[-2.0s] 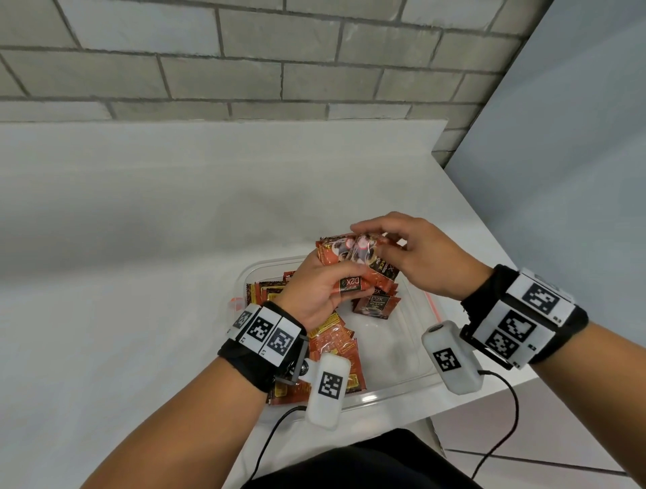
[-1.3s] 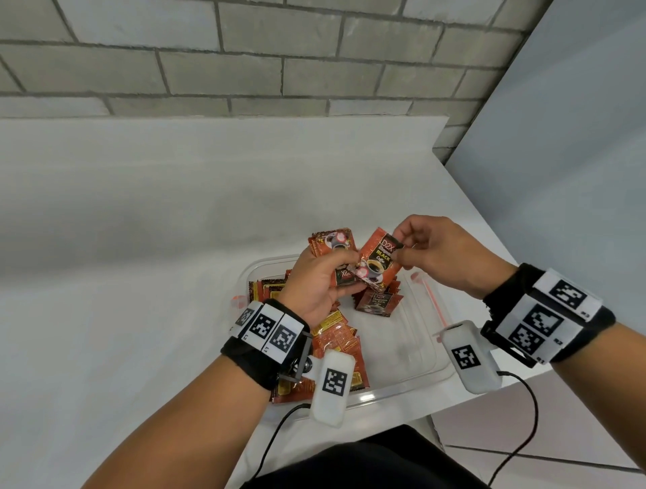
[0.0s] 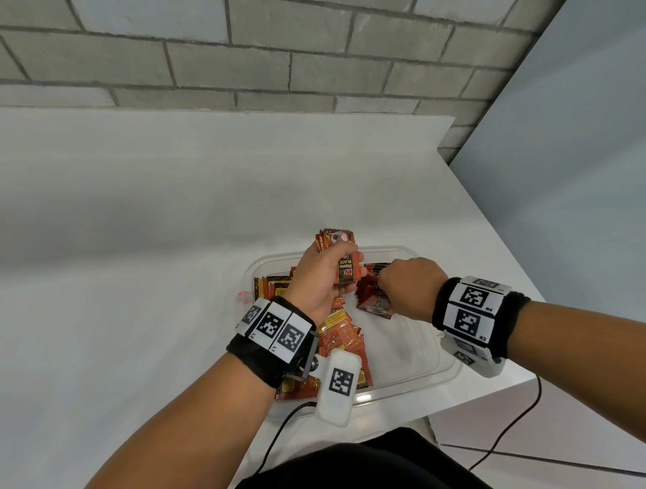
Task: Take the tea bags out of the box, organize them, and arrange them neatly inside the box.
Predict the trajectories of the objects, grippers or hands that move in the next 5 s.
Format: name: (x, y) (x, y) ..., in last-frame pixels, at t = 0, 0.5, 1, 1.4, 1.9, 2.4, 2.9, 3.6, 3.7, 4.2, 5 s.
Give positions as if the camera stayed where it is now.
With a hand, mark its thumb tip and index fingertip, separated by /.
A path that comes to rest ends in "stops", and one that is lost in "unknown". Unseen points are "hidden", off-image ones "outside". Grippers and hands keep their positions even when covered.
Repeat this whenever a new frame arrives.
stack of orange tea bags: (339, 255) (340, 255) (346, 259) (352, 260) (345, 255) (336, 252) (338, 252) (340, 253) (339, 253) (342, 254) (349, 256)
orange and black tea bag: hidden hidden hidden (365, 259) (383, 246) (391, 288) (378, 302) (379, 305) (380, 305) stops
left hand: (356, 244)/(355, 242) (356, 244)/(354, 241) (359, 248)/(364, 249) (376, 254)/(376, 241) (368, 244)/(373, 237) (342, 228)/(349, 227) (345, 225)/(353, 228) (347, 226)/(353, 228) (347, 227)/(354, 228) (347, 239)/(354, 233) (362, 228)/(373, 235)
right hand: (390, 288)/(390, 286) (388, 294)/(389, 282) (397, 288)/(403, 278) (377, 257)/(382, 240) (395, 237)/(394, 226) (403, 280)/(403, 276) (390, 302)/(387, 305) (390, 298)/(393, 293) (388, 297)/(396, 290) (387, 296)/(400, 285) (388, 263)/(394, 258)

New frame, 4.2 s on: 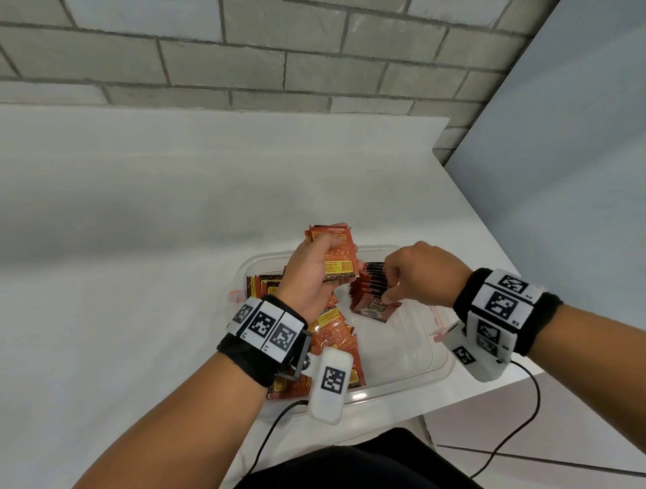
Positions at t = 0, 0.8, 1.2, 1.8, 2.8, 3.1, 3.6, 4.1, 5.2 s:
stack of orange tea bags: (335, 253) (342, 255) (327, 240) (336, 252) (330, 247) (333, 252) (336, 253) stops
orange and black tea bag: hidden (371, 246) (366, 247) (373, 240) (385, 309) (373, 308) (372, 309) (374, 311) (362, 329)
left hand: (340, 238)/(347, 232) (354, 227)/(366, 233) (348, 234)/(350, 215) (363, 254)/(362, 227) (342, 233)/(346, 232) (346, 234)/(351, 235) (348, 236)/(353, 238) (349, 239)/(354, 240) (343, 242)/(350, 241)
right hand: (380, 295)/(393, 284) (381, 262)/(387, 257) (377, 265)/(386, 240) (385, 239)/(383, 235) (392, 303)/(390, 305) (387, 306)/(383, 305) (385, 298)/(380, 301) (383, 300)/(386, 290) (370, 344)/(372, 323)

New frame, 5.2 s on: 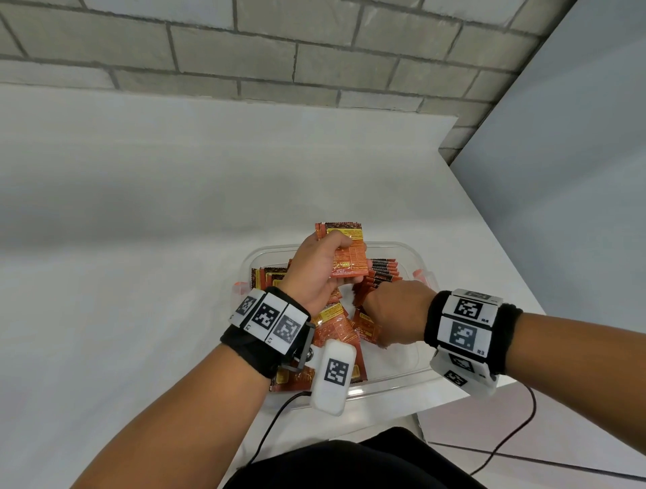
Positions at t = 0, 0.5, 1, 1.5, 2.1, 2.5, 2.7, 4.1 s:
stack of orange tea bags: (344, 249) (345, 249) (344, 250) (345, 252) (344, 255) (337, 248) (332, 241) (336, 246)
orange and black tea bag: (365, 325) (365, 323) (374, 306) (377, 307) (382, 305) (382, 305) (382, 305) hidden
orange and black tea bag: hidden hidden hidden hidden (368, 257) (374, 243) (374, 245) (379, 313)
left hand: (350, 238)/(357, 236) (351, 237)/(357, 235) (351, 240)/(357, 239) (352, 241)/(357, 239) (372, 248)/(376, 242) (362, 226)/(365, 231) (361, 246)/(363, 237) (357, 236)/(361, 232)
right hand: (373, 340)/(375, 320) (369, 347)/(374, 319) (387, 315)/(399, 302) (391, 291)/(395, 287) (374, 242)/(368, 218) (384, 255)/(395, 251) (376, 272)/(384, 257) (398, 306)/(404, 312)

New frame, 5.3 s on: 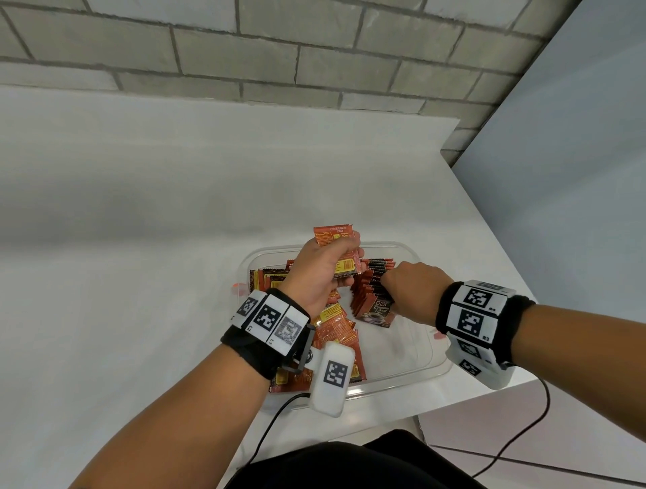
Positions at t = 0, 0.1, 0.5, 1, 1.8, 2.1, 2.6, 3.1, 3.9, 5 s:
orange and black tea bag: hidden hidden hidden (394, 236) (411, 266) (394, 313) (382, 313) (378, 316) (374, 312) (380, 309)
left hand: (359, 238)/(362, 236) (359, 237)/(362, 236) (352, 246)/(359, 244) (378, 224)/(384, 239) (369, 243)/(367, 246) (374, 249)/(377, 263) (375, 261)/(379, 279) (377, 262)/(378, 281) (378, 264)/(384, 285) (383, 263)/(390, 284)
right hand: (390, 295)/(390, 290) (389, 298)/(390, 290) (386, 301)/(398, 289) (404, 231)/(411, 232) (417, 252)/(402, 244) (394, 307)/(392, 301) (390, 299)/(388, 300) (382, 303)/(375, 291) (387, 344)/(393, 336) (383, 342)/(398, 342)

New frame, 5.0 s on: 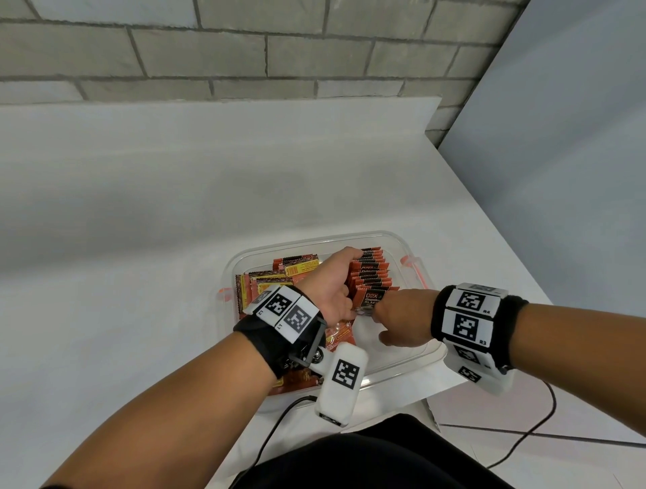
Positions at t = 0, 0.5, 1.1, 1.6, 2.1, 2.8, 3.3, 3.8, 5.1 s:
bunch of orange and yellow tea bags: hidden (316, 299) (316, 299) (305, 285) (309, 287) (330, 323) (330, 325) (356, 314) (361, 249)
left hand: (369, 254)/(378, 275) (272, 220)/(287, 233) (245, 268)/(244, 253) (245, 267)/(243, 252) (245, 267)/(243, 251) (244, 266)/(243, 251) (244, 266)/(243, 251) (244, 266)/(243, 251) (335, 262)/(349, 250)
right hand: (377, 333)/(392, 332) (348, 334)/(359, 334) (328, 308)/(345, 315) (297, 281)/(307, 264) (299, 283)/(303, 263) (327, 331)/(332, 302) (323, 336)/(318, 311) (353, 313)/(343, 302) (370, 239)/(359, 216)

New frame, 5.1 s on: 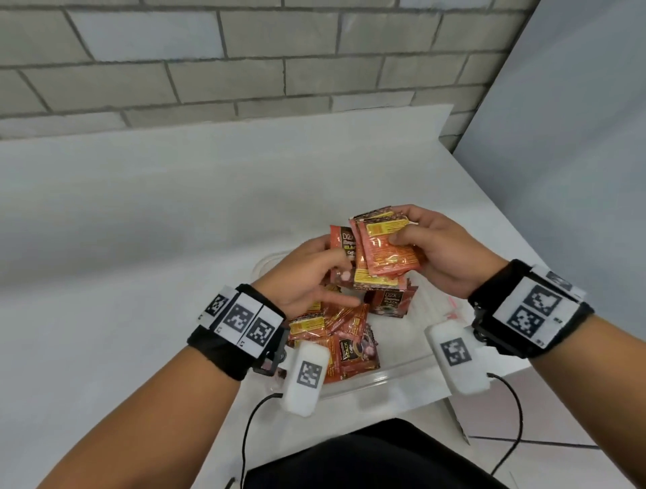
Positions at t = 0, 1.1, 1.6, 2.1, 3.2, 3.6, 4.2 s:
bunch of orange and yellow tea bags: (378, 249) (360, 257) (366, 249) (351, 256) (368, 255) (364, 249) (339, 245)
orange and black tea bag: hidden hidden hidden (388, 243) hidden hidden (364, 236)
left hand: (353, 262)/(366, 249) (375, 249)/(386, 244) (370, 244)/(380, 239) (354, 229)/(376, 231) (382, 246)/(386, 230) (371, 244)/(380, 239) (367, 248)/(371, 243)
right hand: (386, 239)/(374, 217) (347, 297)/(345, 206) (345, 283)/(353, 209) (387, 235)/(384, 211) (353, 299)/(347, 202) (349, 274)/(355, 201) (371, 271)/(369, 255)

